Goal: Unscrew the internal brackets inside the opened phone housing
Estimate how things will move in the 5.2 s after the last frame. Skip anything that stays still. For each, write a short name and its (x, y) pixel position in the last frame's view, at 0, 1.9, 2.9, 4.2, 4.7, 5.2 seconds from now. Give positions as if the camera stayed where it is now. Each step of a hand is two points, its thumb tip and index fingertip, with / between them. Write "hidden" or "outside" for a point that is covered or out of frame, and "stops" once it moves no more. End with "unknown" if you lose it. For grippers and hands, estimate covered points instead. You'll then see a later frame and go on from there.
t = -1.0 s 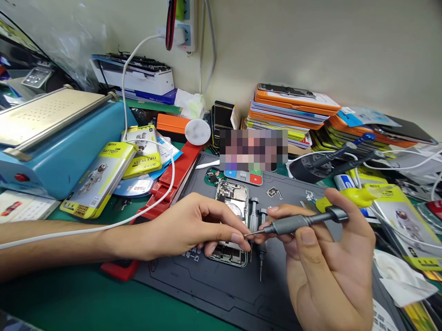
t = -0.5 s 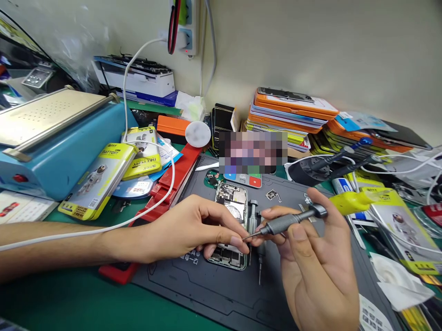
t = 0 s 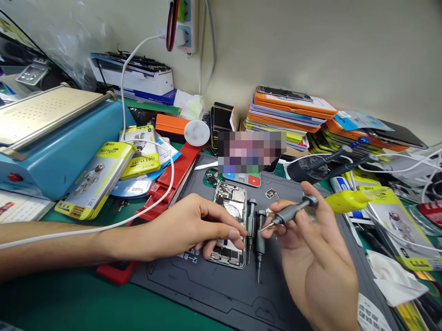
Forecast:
grey precision screwdriver: (289, 212) (259, 243) (262, 248) (303, 241) (291, 231) (287, 222)
left hand: (247, 235)/(247, 240) (232, 282)/(236, 278) outside/(223, 323) (239, 242)/(247, 247) (242, 246)/(256, 247) (244, 247)/(257, 246)
right hand: (300, 208)/(301, 181) (273, 265)/(265, 218) (278, 258)/(254, 227) (288, 240)/(321, 208) (296, 234)/(316, 212) (295, 219)/(304, 198)

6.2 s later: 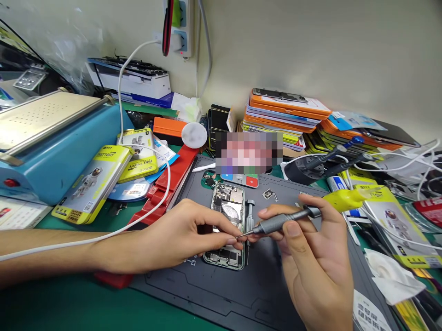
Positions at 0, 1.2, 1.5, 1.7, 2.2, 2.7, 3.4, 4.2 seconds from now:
grey precision screwdriver: (282, 221) (286, 220) (285, 220) (284, 220) (279, 219) (278, 220) (279, 228) (245, 252)
left hand: (239, 243)/(252, 244) (242, 243)/(248, 245) (243, 241)/(249, 246) (243, 241)/(249, 244) (242, 244)/(252, 247) (243, 248)/(251, 251) (230, 212)/(237, 221) (222, 219)/(233, 227)
right hand: (290, 218)/(300, 199) (297, 218)/(307, 195) (297, 215)/(305, 193) (294, 215)/(304, 195) (292, 213)/(297, 191) (287, 213)/(294, 192) (282, 228)/(300, 196) (247, 257)/(245, 232)

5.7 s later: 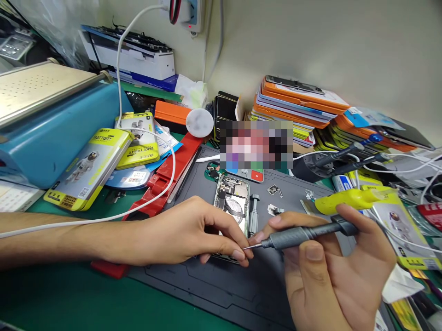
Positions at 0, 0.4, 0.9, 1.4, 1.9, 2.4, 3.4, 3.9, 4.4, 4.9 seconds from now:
grey precision screwdriver: (301, 234) (304, 229) (282, 241) (266, 252) (258, 250) (250, 252) (252, 263) (247, 261) stops
left hand: (249, 256)/(253, 258) (245, 252)/(254, 252) (238, 206)/(243, 216) (232, 211)/(244, 219) (231, 218)/(243, 229) (233, 214)/(242, 223) (238, 245)/(234, 252) (222, 209)/(219, 224) (218, 225)/(215, 231) (228, 243)/(230, 240)
right hand: (303, 237)/(338, 208) (316, 231)/(344, 198) (272, 246)/(312, 215) (259, 255)/(271, 227) (252, 258)/(262, 232) (266, 266)/(252, 230) (275, 272)/(248, 251) (277, 267)/(248, 248) (277, 267)/(247, 247) (263, 260)/(243, 240)

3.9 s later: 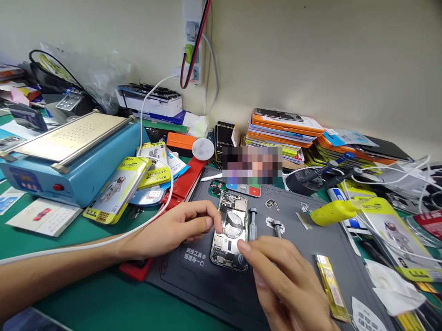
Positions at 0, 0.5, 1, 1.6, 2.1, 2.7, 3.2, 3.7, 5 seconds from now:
grey precision screwdriver: (241, 259) (241, 259) (241, 258) (265, 256) (270, 237) (265, 232) (261, 232) stops
left hand: (221, 218)/(219, 232) (218, 232)/(216, 237) (227, 246)/(229, 244) (223, 248)/(225, 251) (226, 229)/(225, 239) (225, 246)/(228, 237) (225, 243)/(225, 241) (224, 243)/(226, 243) (224, 256)/(230, 249)
right hand: (267, 266)/(239, 246) (267, 267)/(239, 245) (257, 262)/(235, 240) (260, 253)/(270, 241) (266, 239)/(287, 214) (263, 232)/(279, 211) (261, 231)/(272, 210) (260, 230)/(272, 208) (258, 227)/(268, 201)

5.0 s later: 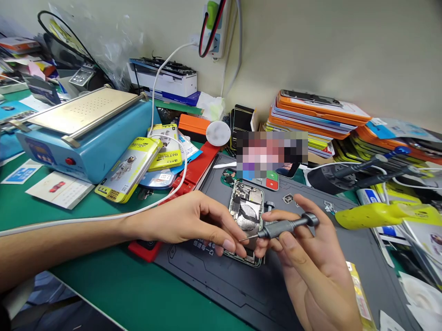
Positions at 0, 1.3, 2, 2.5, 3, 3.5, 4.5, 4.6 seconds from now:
grey precision screwdriver: (284, 227) (280, 227) (320, 233) (261, 246) (249, 248) (243, 252) (241, 253) (239, 253)
left hand: (243, 252)/(250, 246) (244, 246)/(246, 247) (234, 196)/(231, 219) (233, 193)/(227, 217) (235, 196)/(230, 220) (233, 200)/(228, 222) (236, 205)/(228, 227) (236, 205)/(228, 227)
right hand: (285, 225)/(297, 197) (281, 224)/(291, 197) (306, 231)/(344, 195) (248, 252)/(265, 225) (256, 257)/(253, 226) (258, 264)/(240, 232) (250, 261)/(234, 240) (253, 263)/(233, 237)

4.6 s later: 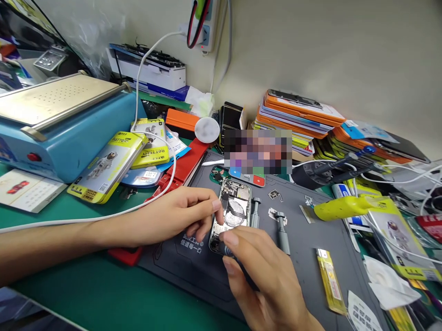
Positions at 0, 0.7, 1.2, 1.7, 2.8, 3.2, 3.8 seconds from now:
grey precision screwdriver: (227, 249) (230, 247) (230, 247) (270, 222) (247, 235) stops
left hand: (224, 202)/(216, 223) (226, 201)/(215, 225) (224, 200)/(218, 222) (225, 199)/(218, 224) (230, 209)/(221, 230) (227, 212)/(222, 232) (227, 212)/(222, 233)
right hand: (239, 258)/(220, 234) (245, 258)/(226, 229) (231, 251)/(223, 226) (258, 232)/(285, 194) (245, 248)/(250, 217) (245, 250)/(258, 215) (259, 250)/(250, 216)

